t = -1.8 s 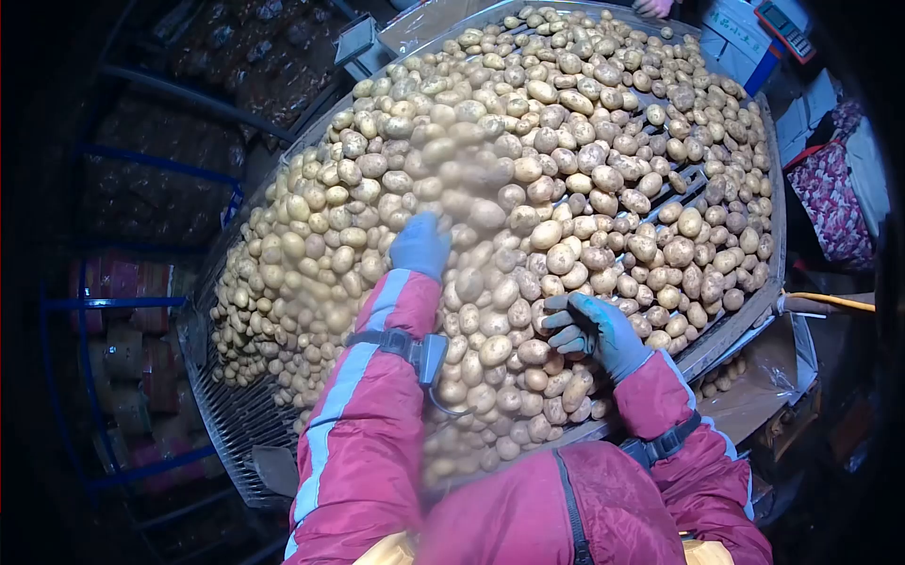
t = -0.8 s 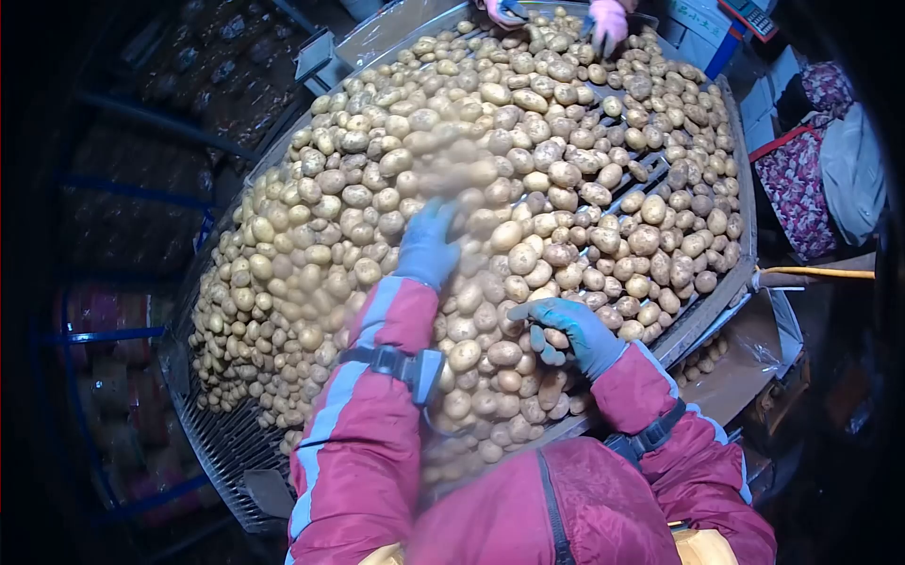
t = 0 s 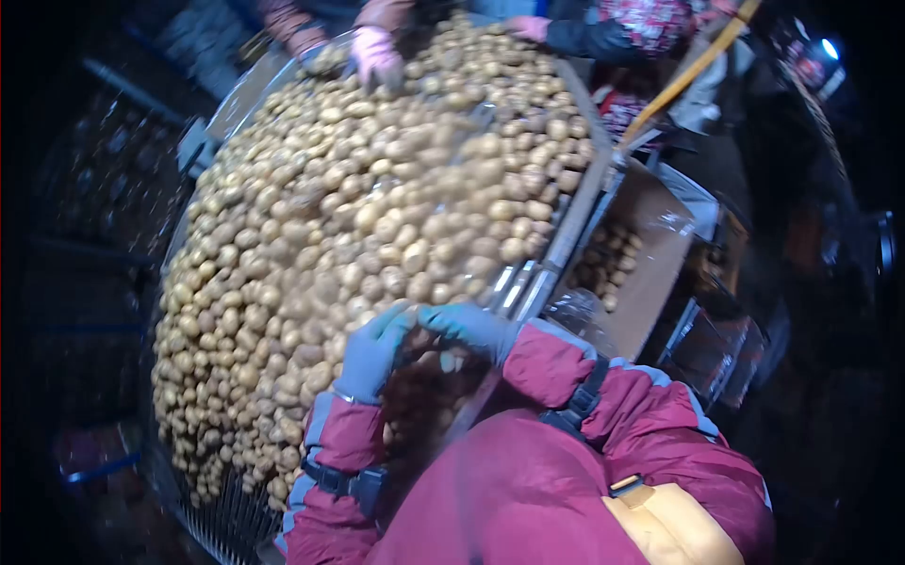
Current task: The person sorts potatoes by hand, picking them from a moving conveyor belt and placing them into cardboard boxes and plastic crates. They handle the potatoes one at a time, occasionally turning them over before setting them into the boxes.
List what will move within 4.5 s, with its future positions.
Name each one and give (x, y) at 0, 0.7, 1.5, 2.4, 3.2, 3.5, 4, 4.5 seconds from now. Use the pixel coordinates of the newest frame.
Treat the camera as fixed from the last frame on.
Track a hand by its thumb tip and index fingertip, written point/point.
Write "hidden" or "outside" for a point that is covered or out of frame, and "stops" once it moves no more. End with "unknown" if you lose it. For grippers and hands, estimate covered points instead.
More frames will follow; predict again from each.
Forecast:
small tan potato: (520, 330) (590, 388) hidden hidden hidden hidden hidden hidden
left hand: (408, 315)/(411, 308) (430, 349)/(433, 325) (371, 341)/(343, 312) (376, 349)/(345, 321) (368, 343)/(343, 316) unknown
right hand: (420, 317)/(413, 333) (593, 363)/(572, 363) (637, 357)/(626, 346) (619, 310)/(593, 308) (373, 150)/(369, 131) (375, 159)/(373, 135) (397, 144)/(401, 133) (371, 125)/(373, 128)

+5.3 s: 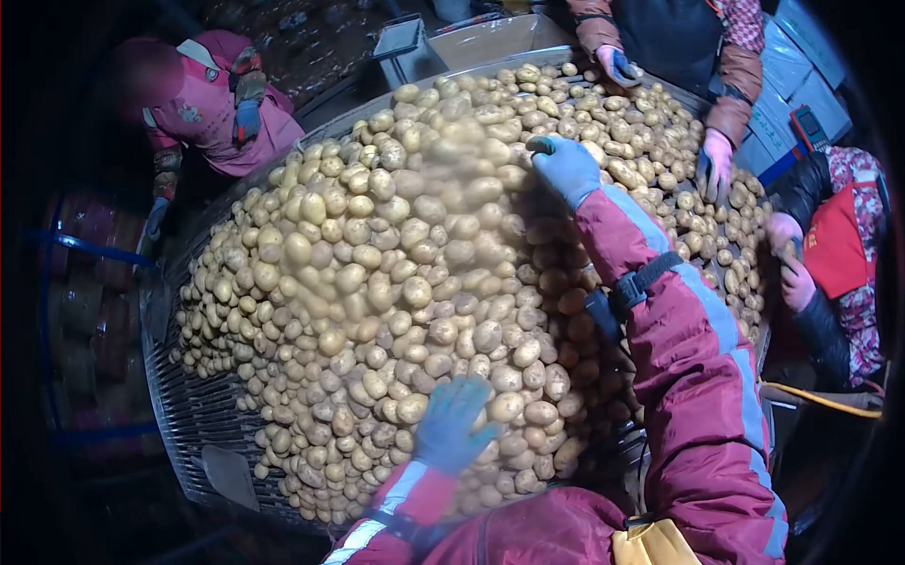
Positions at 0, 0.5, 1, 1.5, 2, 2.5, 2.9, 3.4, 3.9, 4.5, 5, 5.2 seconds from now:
round mottled potato: hidden hidden (613, 285) (679, 438) hidden hidden hidden hidden hidden hidden hidden hidden
oval tan potato: hidden hidden (589, 263) (676, 411) hidden hidden hidden hidden hidden hidden hidden hidden
left hand: (500, 425)/(488, 385) (496, 421)/(484, 381) (496, 425)/(490, 386) (495, 427)/(493, 393) (491, 426)/(483, 393) (394, 436)/(375, 408) (299, 385)/(291, 366) (379, 362)/(372, 332) (255, 389)/(235, 374) (319, 385)/(291, 367) (314, 399)/(289, 377) (307, 406)/(283, 382)
right hand: (535, 155)/(531, 145) (513, 177)/(514, 165) (592, 240)/(566, 256) (689, 395)/(655, 403) (700, 456)/(699, 447) (605, 392)/(598, 381) (518, 368)/(531, 336) (514, 370)/(523, 335) (515, 370)/(523, 338) (517, 369)/(529, 335) stops

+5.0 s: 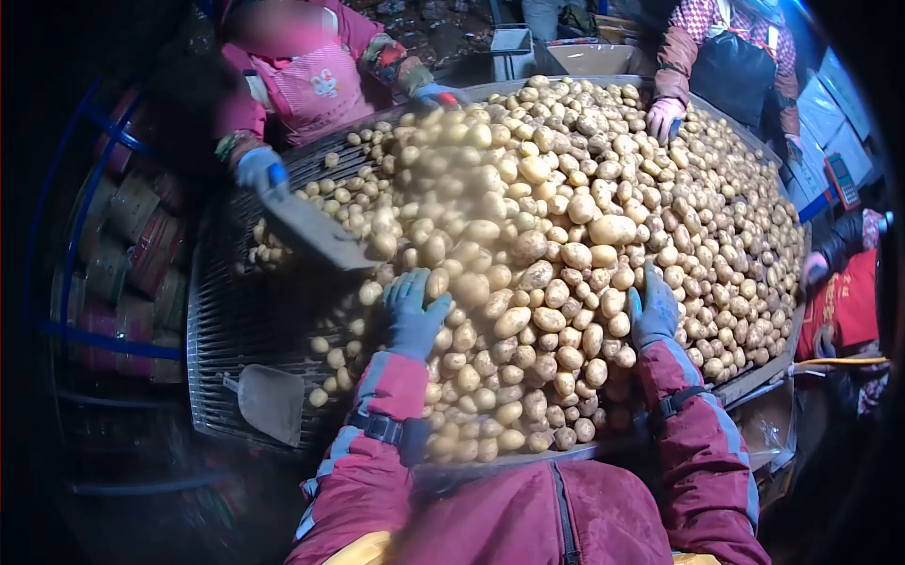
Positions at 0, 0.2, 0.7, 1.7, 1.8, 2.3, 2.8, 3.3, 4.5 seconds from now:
left hand: (445, 299)/(427, 271) (448, 297)/(430, 267) (527, 230)/(521, 219) (550, 290)/(548, 277) (527, 318)/(530, 302) (463, 365)/(485, 352) (413, 344)/(421, 335) (408, 242)/(412, 235) (416, 260)/(417, 259)
right hand: (632, 293)/(649, 261) (632, 293)/(651, 261) (634, 294)/(651, 263) (634, 296)/(652, 263) (634, 297)/(652, 264) (632, 295)/(648, 264) (661, 285)/(667, 268) (629, 325)/(625, 314) (585, 355)/(572, 349)

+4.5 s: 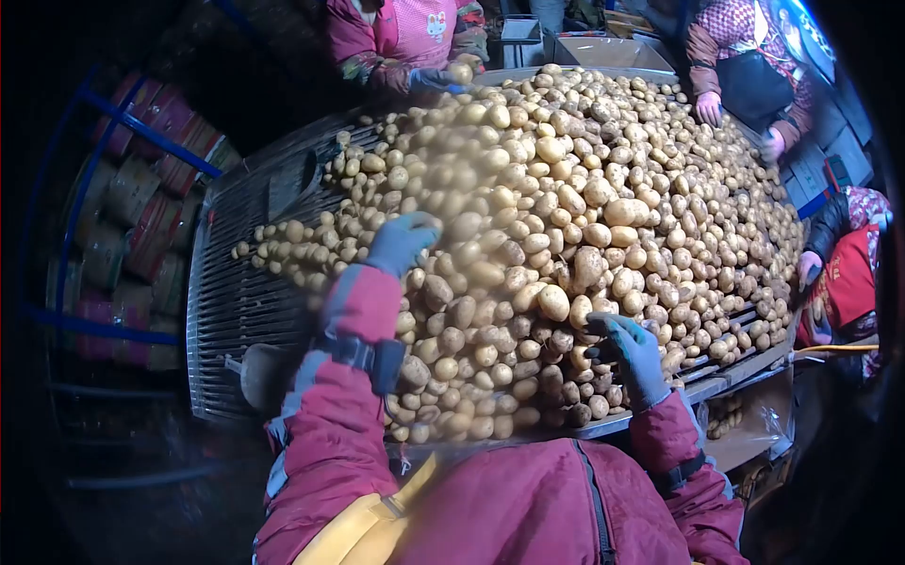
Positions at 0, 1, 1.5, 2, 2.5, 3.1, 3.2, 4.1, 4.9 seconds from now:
small yellow potato: hidden (557, 381) (573, 394) (630, 415) (684, 458) (707, 495) (705, 499) (709, 536) (712, 564)
oblong brown potato: hidden (569, 358) (581, 369) (641, 395) (691, 440) (720, 478) (718, 482) (722, 523) (727, 556)
blemished tan potato: hidden hidden (464, 279) (590, 376) (663, 438) (682, 460) (681, 462) (672, 471) (678, 470)
left hand: (439, 231)/(439, 231) (417, 263)/(415, 237) (445, 264)/(459, 262) (597, 341)/(612, 362) (686, 416)/(681, 427) (704, 446)/(699, 443) (702, 451)/(695, 449) (685, 471)/(687, 461) (692, 466)/(688, 466)
right hand: (609, 324)/(595, 320) (581, 327)/(538, 343) (597, 333)/(546, 347) (664, 369)/(619, 371) (711, 425)/(682, 415) (739, 471)/(720, 456) (737, 475)/(717, 462) (734, 519)/(727, 508) (736, 560)/(731, 552)

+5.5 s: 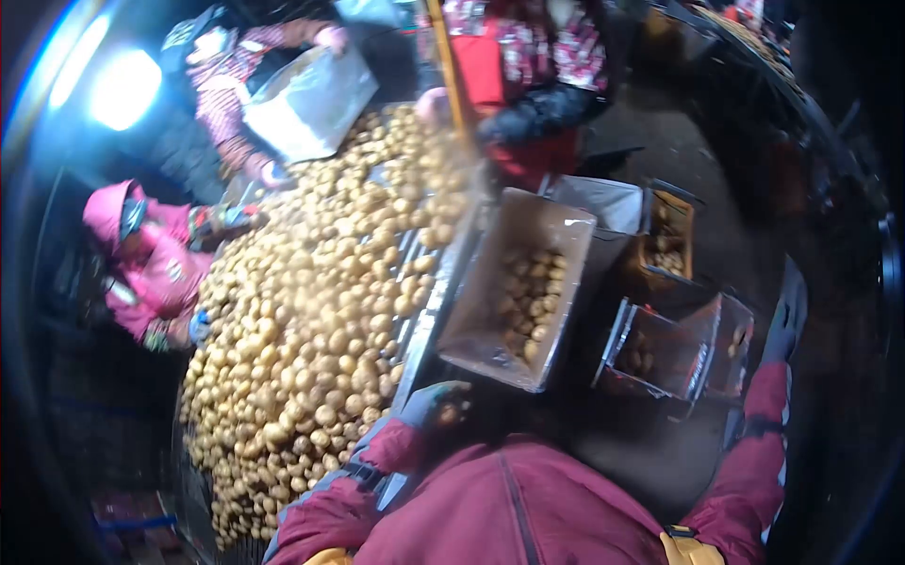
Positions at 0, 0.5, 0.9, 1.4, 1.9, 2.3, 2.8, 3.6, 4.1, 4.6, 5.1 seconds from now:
blemished tan potato: (448, 412) (376, 388) hidden hidden hidden hidden hidden hidden hidden hidden hidden
large yellow potato: hidden hidden hidden hidden hidden hidden hidden (246, 307) (246, 307) (246, 307) (289, 301)
left hand: (454, 394)/(467, 387) (364, 366)/(376, 356) (297, 407)/(264, 389) (320, 375)/(292, 342) (351, 336)/(317, 309) (354, 300)/(323, 274) (372, 262)/(351, 235) (279, 324)/(244, 323) (285, 319)/(254, 314) (348, 289)/(329, 270) (295, 313)/(284, 306)
right hand: (780, 302)/(781, 299) (455, 334)/(445, 337) (385, 339)/(381, 348) (402, 266)/(408, 258) (415, 262)/(423, 259) (404, 258)/(415, 259) stops

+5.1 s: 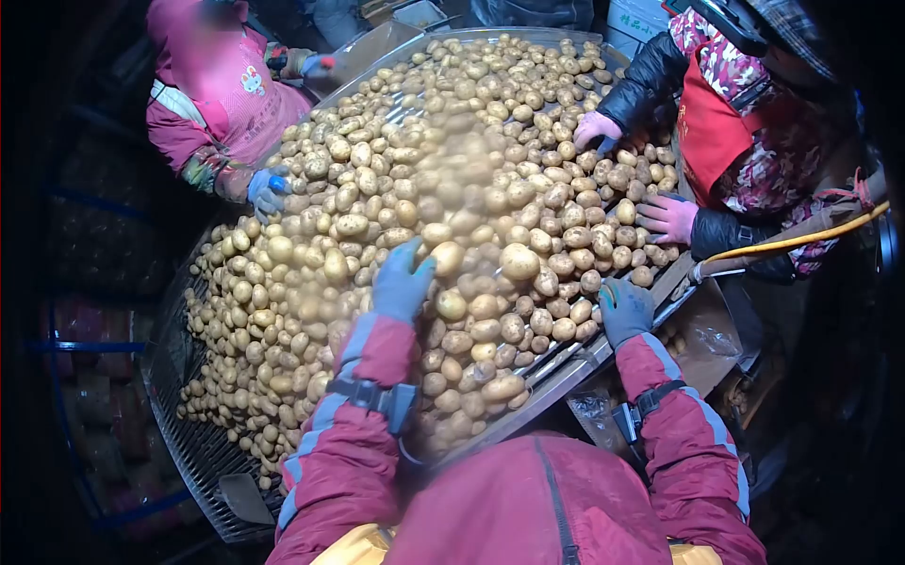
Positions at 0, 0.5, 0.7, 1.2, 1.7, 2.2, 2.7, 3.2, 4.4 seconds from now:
large yellow potato: (445, 258) (478, 268) (475, 271) (499, 315) (571, 392) (674, 451) (724, 469) (722, 486) hidden
left hand: (433, 264)/(417, 241) (479, 286)/(472, 251) (474, 290)/(472, 253) (498, 329)/(496, 284) (558, 398)/(552, 357) (455, 374)/(450, 346) (459, 364)/(450, 340) (449, 357)/(439, 329) (474, 365)/(454, 332)
right hand: (604, 290)/(609, 290) (606, 288)/(610, 291) (606, 289)/(612, 294) (602, 293)/(612, 299) (556, 382)/(555, 353) (661, 415)/(642, 416) (692, 454)/(718, 437) (704, 468)/(708, 458) (677, 414)/(645, 413)

